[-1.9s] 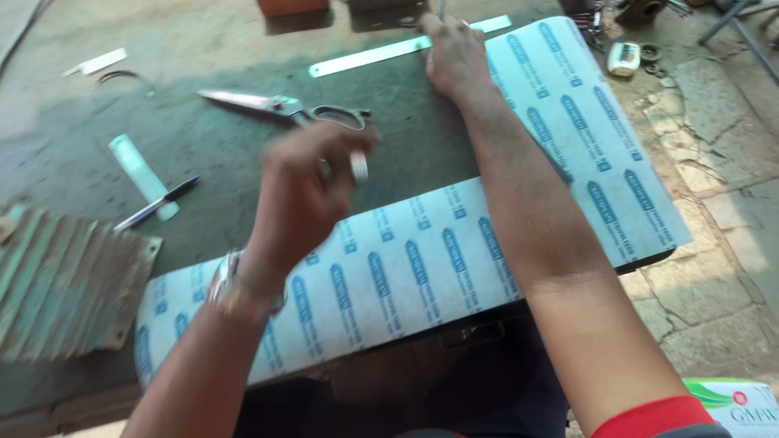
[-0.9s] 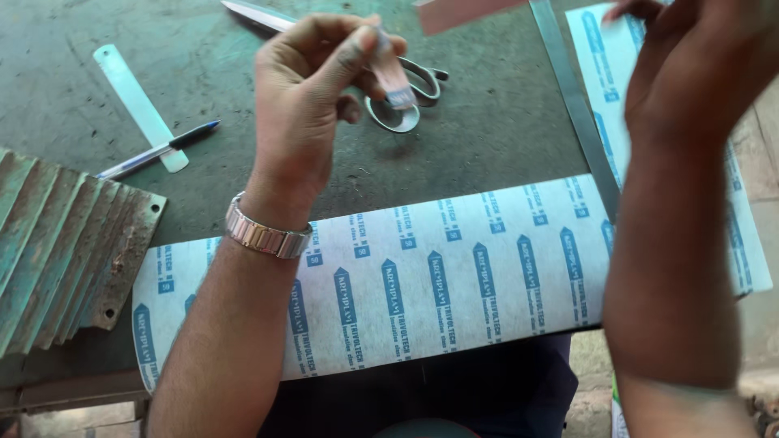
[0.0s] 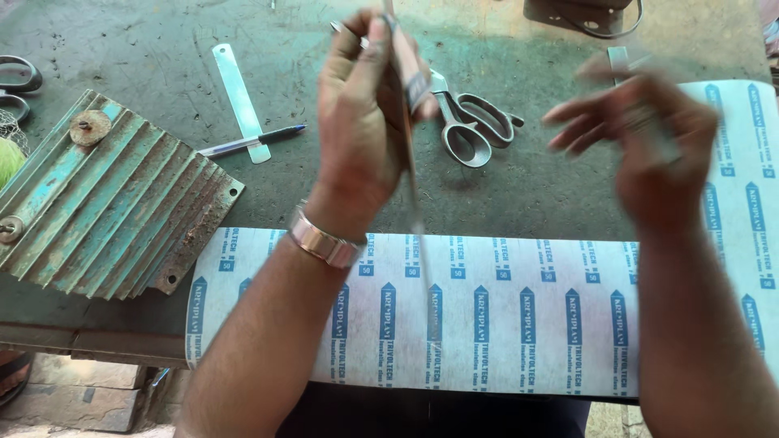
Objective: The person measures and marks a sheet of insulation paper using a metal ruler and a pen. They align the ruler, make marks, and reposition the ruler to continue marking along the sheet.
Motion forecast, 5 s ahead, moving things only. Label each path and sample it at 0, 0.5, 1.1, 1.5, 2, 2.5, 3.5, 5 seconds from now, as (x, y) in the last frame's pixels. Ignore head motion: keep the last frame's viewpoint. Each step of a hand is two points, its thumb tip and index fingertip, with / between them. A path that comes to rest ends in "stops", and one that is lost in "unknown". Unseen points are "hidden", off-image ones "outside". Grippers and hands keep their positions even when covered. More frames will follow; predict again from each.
steel ruler: (414, 183) (462, 194) (472, 260) (481, 275) (479, 279) (478, 261) (474, 272) (467, 260)
small strip of insulation paper: (410, 71) (456, 102) (496, 192) (513, 192) (507, 203) (535, 171) (526, 186) (483, 147)
white pen: (651, 134) (510, 193) (576, 124) (593, 136) (582, 138) (606, 120) (596, 121) (526, 208)
left hand: (371, 32)/(388, 25) (436, 52)/(442, 51) (514, 166)/(497, 153) (507, 192)/(506, 174) (507, 182)/(494, 182) (505, 160)/(500, 155) (509, 172)/(513, 143) (464, 132)/(454, 119)
right hand: (605, 93)/(573, 92) (452, 226)/(464, 221) (516, 188)/(523, 143) (529, 194)/(525, 138) (519, 203)/(517, 132) (535, 180)/(534, 121) (527, 182)/(530, 138) (485, 249)/(472, 218)

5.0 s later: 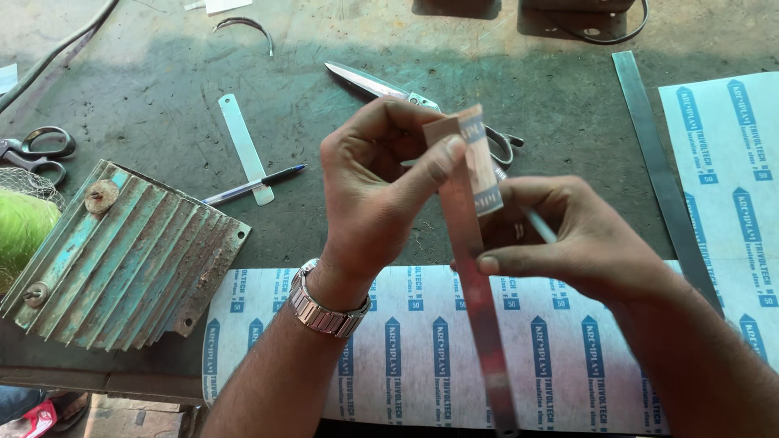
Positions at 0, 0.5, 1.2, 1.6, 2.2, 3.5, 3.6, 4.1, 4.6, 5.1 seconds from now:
steel ruler: (472, 277) (541, 246) (528, 270) (529, 270) (529, 267) (530, 275) stops
small strip of insulation paper: (480, 161) (477, 143) (458, 178) (459, 178) (459, 175) (456, 187) stops
white pen: (533, 219) (554, 151) (528, 172) (529, 170) (530, 168) (528, 177) stops
left hand: (455, 149)/(445, 136) (440, 146)/(432, 135) (424, 180)/(418, 172) (424, 186)/(417, 174) (426, 182)/(421, 168) (422, 194)/(411, 187) stops
right hand: (492, 265)/(479, 232) (526, 234)/(504, 192) (501, 241)/(492, 223) (505, 245)/(494, 224) (506, 241)/(491, 214) (513, 251)/(493, 228) stops

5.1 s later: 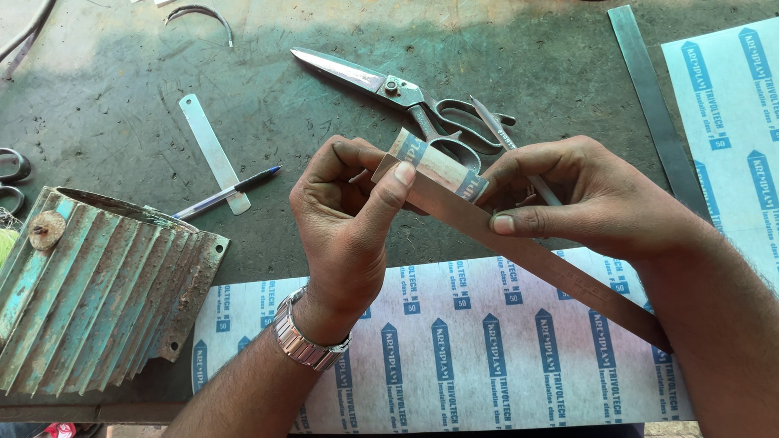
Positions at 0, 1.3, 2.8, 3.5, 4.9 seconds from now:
white pen: (515, 150) (521, 145) (511, 153) (509, 157) (536, 121)
right hand: (504, 229)/(482, 207) (508, 226)/(487, 205) (507, 223)/(485, 207) (510, 228)/(481, 207) (514, 190)/(491, 175)

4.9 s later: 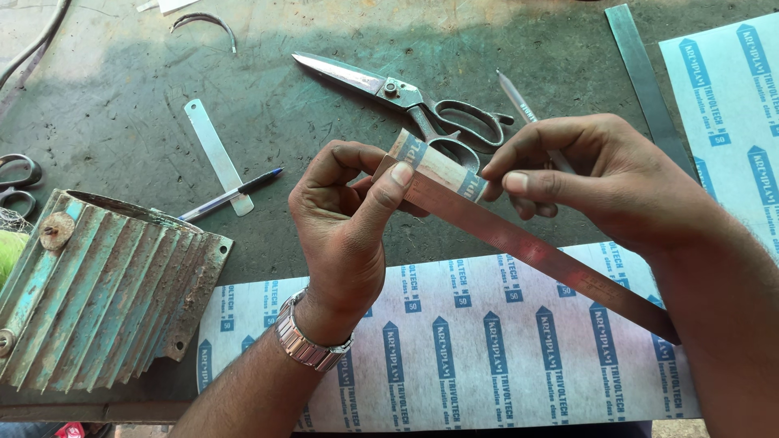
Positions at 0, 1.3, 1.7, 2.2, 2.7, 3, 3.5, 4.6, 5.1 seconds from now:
white pen: (534, 122) (590, 113) (545, 142) (543, 140) (540, 142) (532, 146) stops
left hand: (399, 177)/(394, 164) (402, 181)/(398, 170) (405, 181)/(401, 170) (405, 183)/(402, 172) (405, 184)/(401, 172) (405, 182)/(400, 172) (406, 180)/(401, 172) (415, 184)/(406, 172) (412, 186)/(404, 173)
right hand: (514, 190)/(492, 175) (524, 153)/(539, 159) (497, 197)/(492, 162) (500, 198)/(492, 162) (502, 196)/(490, 161) (496, 197)/(483, 166) (496, 197)/(482, 164) (496, 217)/(485, 167) (499, 217)/(486, 167)

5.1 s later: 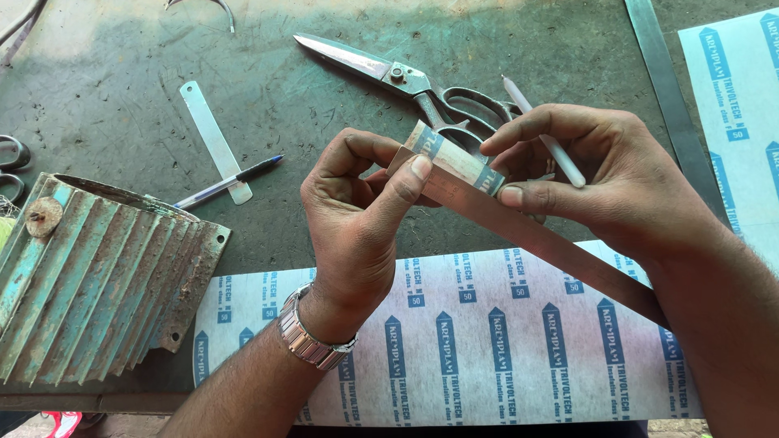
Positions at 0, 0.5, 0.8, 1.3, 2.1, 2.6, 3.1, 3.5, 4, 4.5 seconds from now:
steel ruler: (532, 236) (532, 238) (532, 239) (532, 240) (515, 292) (494, 368) (470, 388) (472, 381) (476, 382) (470, 389)
small strip of insulation paper: (456, 159) (455, 161) (456, 161) (455, 163) (460, 180) (511, 288) (492, 289) (493, 276) (498, 300) (483, 311)
white pen: (543, 131) (541, 135) (540, 134) (541, 135) (544, 165) (591, 129) (573, 166) (521, 213) (517, 210) (499, 228)
left hand: (418, 170)/(409, 157) (418, 172)/(407, 158) (418, 174)/(407, 159) (418, 175)/(407, 160) (433, 170)/(420, 162) (499, 270)/(486, 262) (486, 297)/(460, 286) (484, 282)/(475, 270) (484, 279)/(475, 261) (470, 290)/(459, 266)
right hand: (507, 204)/(494, 153) (507, 206)/(490, 155) (508, 207)/(489, 156) (508, 210)/(490, 157) (505, 208)/(481, 162) (533, 141)/(519, 123) (516, 189)/(507, 170) (501, 286)/(517, 260) (500, 278)/(526, 260) (487, 287)/(503, 265)

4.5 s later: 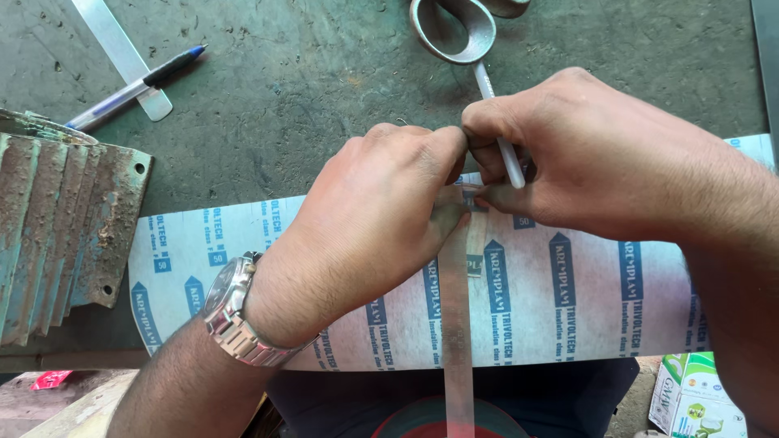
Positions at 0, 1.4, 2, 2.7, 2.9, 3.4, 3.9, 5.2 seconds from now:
steel ruler: (456, 319) (464, 311) (455, 321) (457, 292) (455, 293) (456, 290) (455, 293) (460, 306)
small strip of insulation paper: (475, 231) (495, 233) (495, 236) (494, 232) (492, 234) (492, 234) (493, 240) (493, 240)
white pen: (499, 125) (506, 123) (477, 103) (546, 258) (548, 260) (552, 261) (606, 250) (643, 290)
left hand: (459, 207)/(446, 177) (448, 313)/(464, 187) (444, 341)/(466, 186) (452, 334)/(461, 183) (448, 337)/(456, 190) (449, 344)/(454, 193) (452, 349)/(454, 198) (455, 373)/(465, 219)
right hand: (481, 202)/(501, 174) (482, 201)/(497, 175) (489, 195)/(500, 177) (477, 282)/(504, 275) (478, 288)/(504, 282) (476, 287)/(505, 280) (511, 275)/(532, 265) (542, 308)/(556, 293)

